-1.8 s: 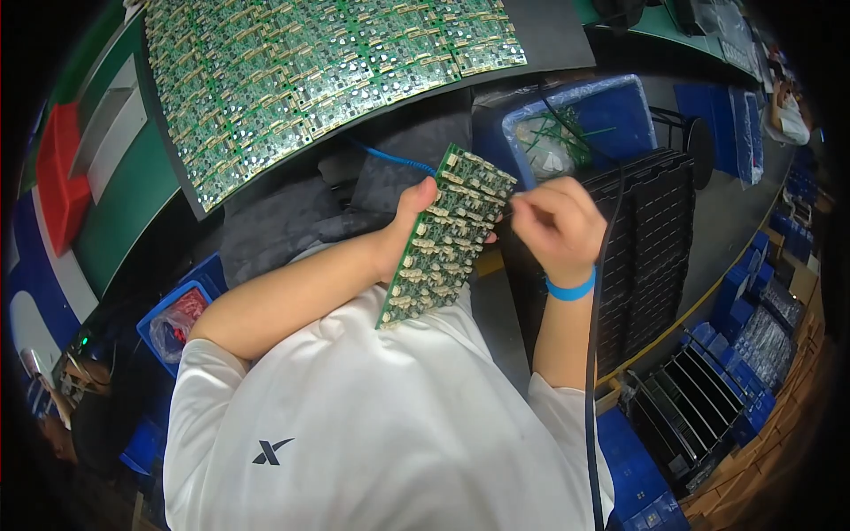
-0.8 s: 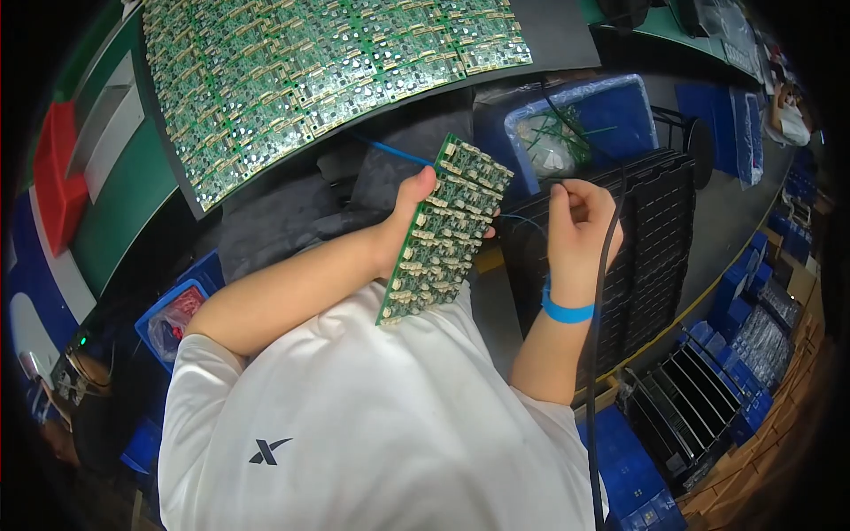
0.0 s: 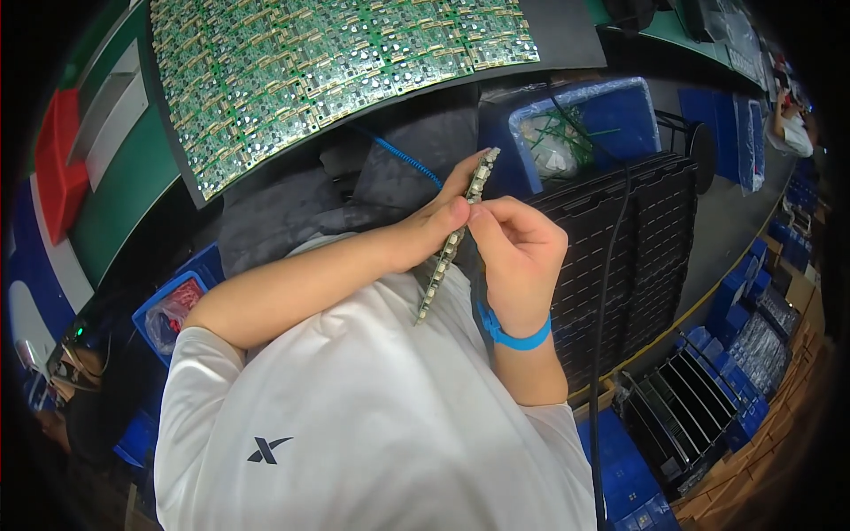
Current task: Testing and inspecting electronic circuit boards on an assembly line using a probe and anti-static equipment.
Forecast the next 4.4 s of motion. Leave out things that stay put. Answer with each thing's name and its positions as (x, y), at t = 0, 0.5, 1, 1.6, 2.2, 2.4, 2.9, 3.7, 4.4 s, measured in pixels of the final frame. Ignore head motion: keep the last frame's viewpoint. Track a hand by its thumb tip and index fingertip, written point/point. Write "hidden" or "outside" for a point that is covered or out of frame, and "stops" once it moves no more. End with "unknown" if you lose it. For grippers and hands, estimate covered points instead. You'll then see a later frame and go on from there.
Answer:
left hand: (454, 199)/(487, 165) (428, 162)/(492, 184) (437, 172)/(497, 210) (439, 168)/(502, 199) (440, 156)/(499, 194) (445, 162)/(499, 191) (446, 165)/(503, 210) (440, 165)/(499, 193) (446, 201)/(494, 186)
right hand: (469, 215)/(469, 215) (532, 188)/(547, 174) (452, 215)/(460, 206) (465, 215)/(472, 200) (507, 188)/(510, 186) (536, 187)/(555, 165) (464, 212)/(470, 208) (570, 186)/(569, 182) (473, 220)/(478, 219)

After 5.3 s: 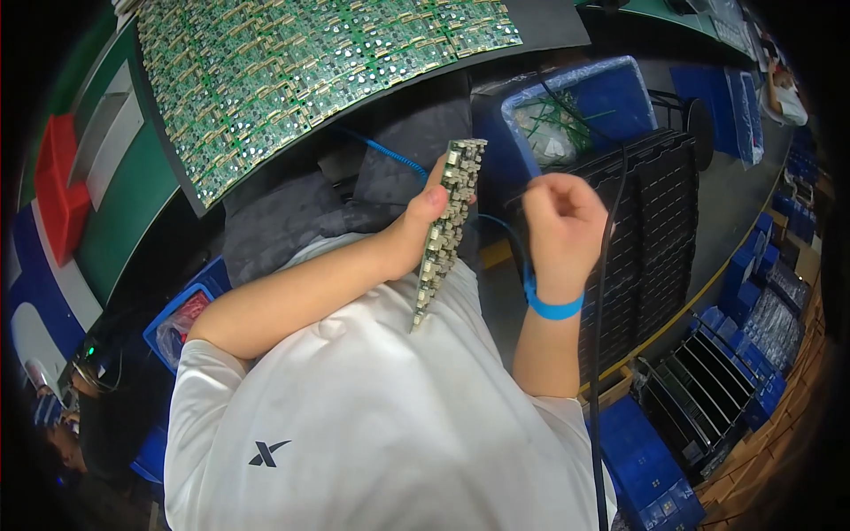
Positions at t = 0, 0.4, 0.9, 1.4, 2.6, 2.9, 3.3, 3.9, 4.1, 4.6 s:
green circuit board panel: (446, 228) (439, 225) stops
left hand: (432, 182)/(474, 166) (390, 147)/(484, 171) (390, 143)/(489, 173) (393, 145)/(485, 169) (388, 135)/(480, 160) (396, 134)/(481, 160) (396, 134)/(486, 166) (400, 140)/(486, 169) (399, 141)/(489, 172) (391, 140)/(486, 170)
right hand: (532, 188)/(535, 183) (470, 207)/(473, 196) (527, 180)/(530, 174) (478, 207)/(481, 202) (481, 204)/(481, 197) (489, 202)/(490, 199) (509, 206)/(513, 199) (482, 216)/(484, 213) (504, 206)/(510, 203) (487, 232)/(493, 225)

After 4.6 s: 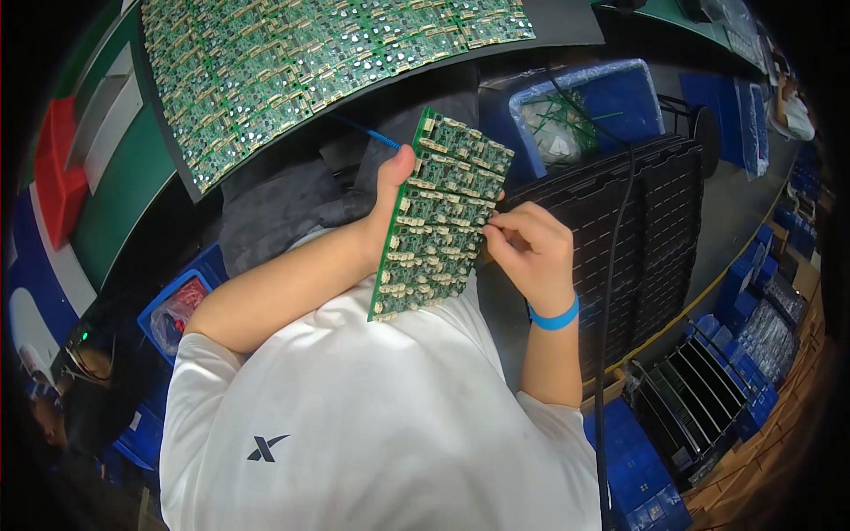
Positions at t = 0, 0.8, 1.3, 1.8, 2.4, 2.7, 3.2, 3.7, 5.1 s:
green circuit board panel: (438, 215) (449, 229) (448, 230) (444, 227) (446, 231) (460, 222) (593, 172) (576, 129) (432, 200)
left hand: (396, 130)/(492, 165) (409, 173)/(499, 199) (412, 171)/(498, 200) (398, 165)/(494, 189) (408, 176)/(495, 194) (443, 176)/(507, 160) (650, 109)/(640, 117) (582, 29)/(614, 104) (359, 121)/(492, 139)
right hand: (490, 229)/(497, 222) (489, 215)/(495, 209) (490, 216)/(494, 212) (491, 215)/(494, 209) (489, 217)/(494, 212) (499, 204)/(503, 201) (599, 180)/(596, 176) (578, 197)/(582, 191) (525, 198)/(532, 188)

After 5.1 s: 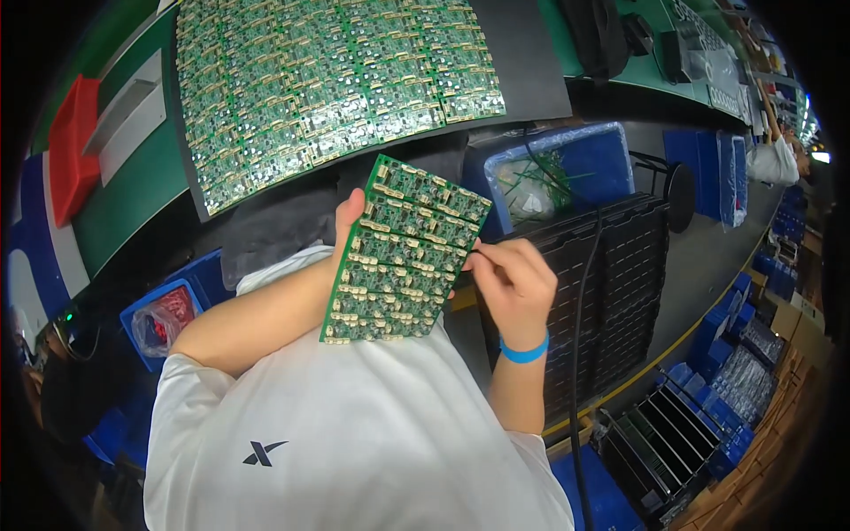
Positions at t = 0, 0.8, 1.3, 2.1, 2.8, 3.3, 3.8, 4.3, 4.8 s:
green circuit board panel: (402, 252) (407, 248) (418, 260) (416, 257) (420, 253) (431, 262) (435, 264) (432, 261) (427, 258)
left hand: (349, 180)/(460, 202) (364, 170)/(474, 209) (368, 201)/(470, 224) (368, 196)/(464, 219) (378, 185)/(469, 218) (404, 240)/(471, 235) (405, 237)/(474, 235) (401, 228)/(472, 228) (389, 219)/(466, 217)
right hand: (484, 255)/(490, 247) (519, 248)/(524, 247) (454, 267)/(462, 264) (446, 272)/(453, 260) (481, 261)/(489, 251) (443, 264)/(449, 264) (442, 261)/(444, 264) (443, 260)/(445, 266) (513, 235)/(515, 235)

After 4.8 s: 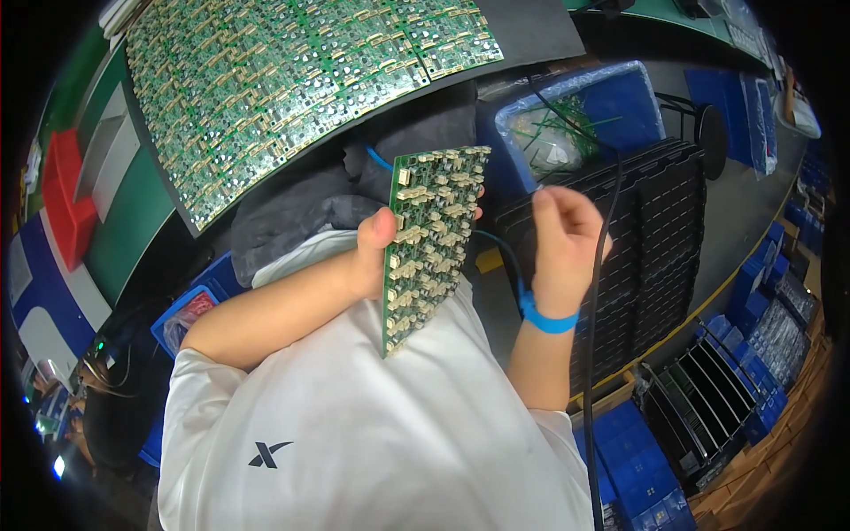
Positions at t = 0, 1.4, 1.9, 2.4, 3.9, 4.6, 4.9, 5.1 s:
green circuit board panel: (430, 239) (431, 230) (432, 216) (428, 220) (439, 226) (432, 216) (445, 219) (442, 231)
left hand: (372, 205)/(476, 183) (376, 194)/(471, 207) (371, 183)/(485, 187) (389, 229)/(472, 199) (414, 204)/(483, 220) (391, 176)/(477, 189) (394, 177)/(488, 207) (421, 211)/(485, 187)
right hand: (533, 199)/(536, 198) (458, 223)/(469, 220) (541, 201)/(541, 194) (433, 233)/(439, 225) (468, 210)/(477, 199) (531, 200)/(538, 194) (471, 242)/(472, 236) (434, 246)/(437, 243)

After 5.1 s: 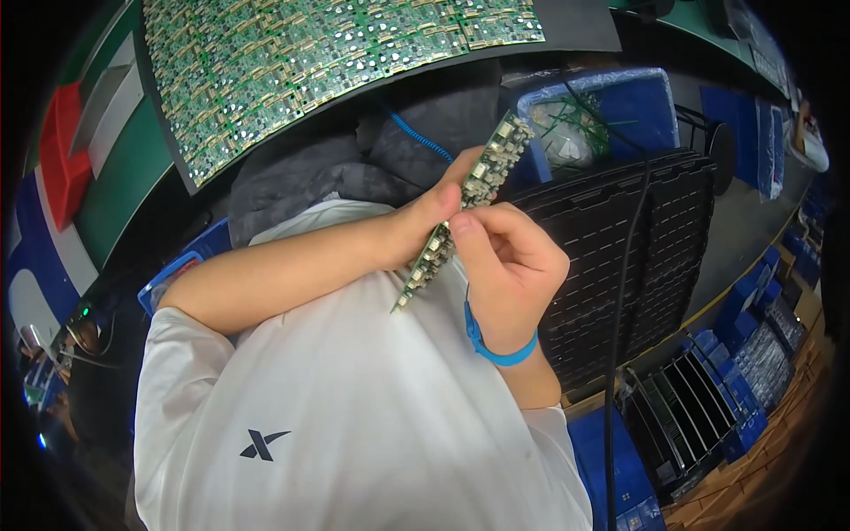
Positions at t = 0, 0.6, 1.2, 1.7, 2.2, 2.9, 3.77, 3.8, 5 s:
green circuit board panel: (462, 207) (456, 202) (452, 203) (456, 197) (454, 199) (461, 197) (452, 193) stops
left hand: (448, 180)/(505, 167) (438, 163)/(497, 167) (449, 166)/(502, 182) (445, 151)/(499, 165) (451, 160)/(503, 180) (452, 156)/(501, 168) (444, 145)/(502, 191) (445, 144)/(503, 190) (445, 143)/(494, 190)
right hand: (455, 221)/(459, 218) (507, 202)/(508, 203) (450, 214)/(458, 204) (495, 202)/(515, 180) (456, 217)/(461, 206) (524, 188)/(537, 185) (454, 198)/(459, 191) (454, 198)/(460, 191) (448, 209)/(456, 202)

